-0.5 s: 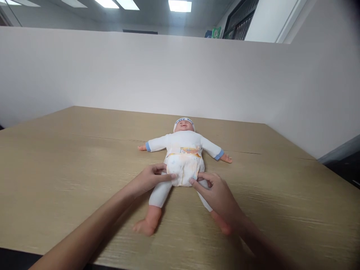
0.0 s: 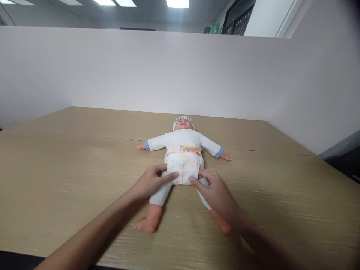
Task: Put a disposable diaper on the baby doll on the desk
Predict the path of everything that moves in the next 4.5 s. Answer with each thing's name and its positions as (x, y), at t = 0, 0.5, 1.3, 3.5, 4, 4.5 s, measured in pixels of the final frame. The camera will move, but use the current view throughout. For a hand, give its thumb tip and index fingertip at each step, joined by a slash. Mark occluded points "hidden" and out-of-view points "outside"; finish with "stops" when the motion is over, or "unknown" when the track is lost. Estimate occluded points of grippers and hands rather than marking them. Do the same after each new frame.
baby doll in white outfit: (183, 152) (184, 152) (184, 152) outside outside outside
white disposable diaper with orange print: (183, 166) (184, 166) (184, 166) hidden outside outside
left hand: (180, 175)/(179, 177) (174, 165)/(172, 172) (166, 155)/(163, 154) unknown
right hand: (191, 178)/(190, 181) (193, 174)/(195, 179) (209, 158)/(209, 164) outside outside outside

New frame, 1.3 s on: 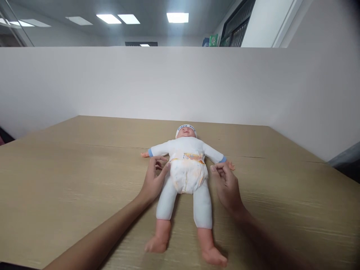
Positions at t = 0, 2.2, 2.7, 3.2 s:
baby doll in white outfit: (187, 160) outside outside outside
white disposable diaper with orange print: (187, 173) hidden outside outside
right hand: (212, 166)/(212, 172) outside outside outside

